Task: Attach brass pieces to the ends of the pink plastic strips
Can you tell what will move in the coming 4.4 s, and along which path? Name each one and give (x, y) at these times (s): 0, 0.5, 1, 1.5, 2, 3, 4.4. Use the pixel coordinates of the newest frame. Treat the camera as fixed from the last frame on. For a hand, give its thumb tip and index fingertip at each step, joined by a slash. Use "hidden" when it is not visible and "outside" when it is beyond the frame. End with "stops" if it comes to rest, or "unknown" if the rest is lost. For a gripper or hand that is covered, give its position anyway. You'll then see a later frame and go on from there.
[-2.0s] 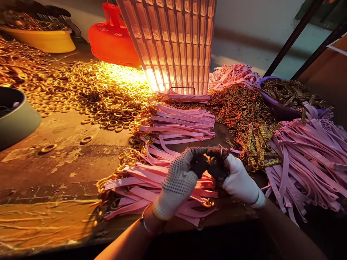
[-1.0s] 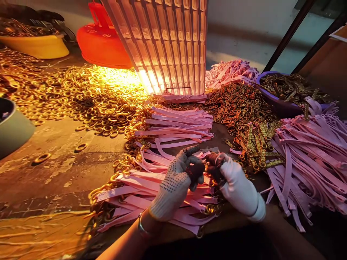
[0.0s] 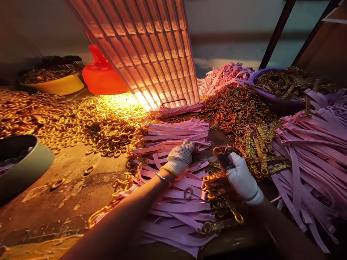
small brass piece: (221, 152) (196, 163) (197, 173) (201, 173) (209, 185) (224, 165) (214, 163)
left hand: (192, 153)/(196, 151) (186, 169)/(182, 178) (193, 182)/(195, 187) (192, 183)/(195, 192) (183, 180)/(187, 174) (182, 193)/(184, 200) (194, 154)/(196, 154)
right hand: (221, 161)/(213, 152) (206, 176)/(199, 174) (206, 181)/(198, 172) (210, 185)/(207, 184) (212, 190)/(208, 185) (222, 177)/(213, 164) (214, 176)/(206, 173)

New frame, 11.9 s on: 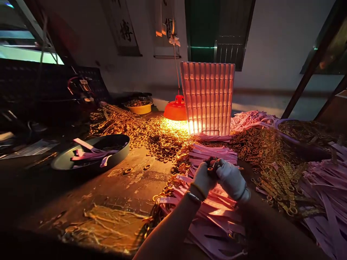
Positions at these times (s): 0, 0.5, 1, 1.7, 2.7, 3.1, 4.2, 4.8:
left hand: (215, 155)/(217, 159) (208, 159)/(211, 159) (215, 164)/(213, 165) (210, 164)/(210, 158) (204, 159)/(206, 162) (205, 159)/(206, 160) (219, 170)/(217, 171) (216, 164)/(218, 165)

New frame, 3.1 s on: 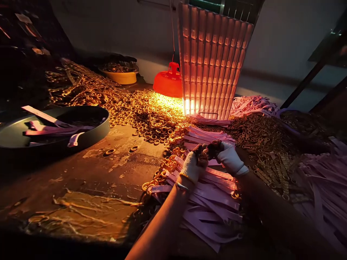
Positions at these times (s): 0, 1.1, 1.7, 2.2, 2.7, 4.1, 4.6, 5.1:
bunch of brass clasp pieces: hidden hidden hidden hidden hidden (212, 167) (217, 174) (221, 180)
left hand: (203, 145)/(205, 147) (218, 158)/(216, 159) (215, 151)/(218, 152) (228, 166)/(226, 167) (227, 166)/(222, 171) (217, 161)/(220, 159) (222, 160)/(227, 166) (230, 170)/(229, 172)
right hand: (209, 153)/(210, 147) (218, 165)/(223, 162) (225, 167)/(227, 168) (231, 164)/(228, 166) (233, 174)/(228, 174) (287, 164)/(285, 165) (280, 158)/(282, 159) (239, 170)/(227, 156)

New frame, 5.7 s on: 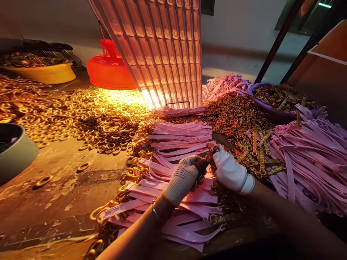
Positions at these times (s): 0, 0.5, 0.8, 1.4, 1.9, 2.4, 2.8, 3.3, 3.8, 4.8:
bunch of brass clasp pieces: (200, 174) (202, 167) (202, 162) (203, 154) (190, 167) (192, 170) (193, 171) (189, 167) (185, 163) (204, 167)
left hand: (209, 160)/(205, 169) (211, 155)/(208, 162) (213, 144)/(212, 147) (209, 150)/(206, 155) (200, 157)/(194, 164) (202, 165)/(196, 173) (204, 166)/(199, 172) (157, 160)/(153, 164) (190, 151)/(193, 154) (212, 165)/(212, 163)
right hand: (216, 163)/(207, 155) (219, 164)/(220, 166) (237, 159)/(231, 155) (229, 164)/(219, 157) (211, 166)/(207, 166) (209, 165)/(204, 164) (206, 170)/(204, 169) (220, 173)/(217, 165) (233, 163)/(234, 165) (209, 169)/(198, 162)

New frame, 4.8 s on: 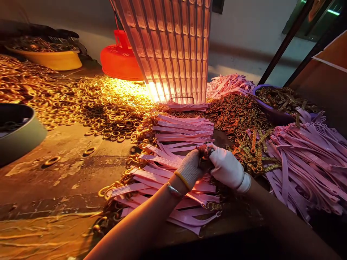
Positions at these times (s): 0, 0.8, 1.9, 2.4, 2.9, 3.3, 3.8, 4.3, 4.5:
bunch of brass clasp pieces: (204, 159) (204, 162) (196, 162) (200, 164) (205, 161) (206, 148) (203, 152) (198, 157) (199, 158)
left hand: (212, 158)/(212, 156) (210, 154)/(210, 151) (207, 153)/(203, 158) (207, 155)/(204, 162) (209, 162)/(209, 165) (215, 145)/(213, 150) (209, 148)/(210, 145) (207, 149)/(201, 156) (208, 153)/(202, 159)
right hand: (209, 161)/(199, 154) (215, 148)/(215, 146) (212, 155)/(206, 143) (210, 164)/(213, 165) (219, 169)/(217, 168) (225, 153)/(224, 156) (227, 155)/(221, 150) (217, 162)/(210, 158) (214, 160)/(208, 158)

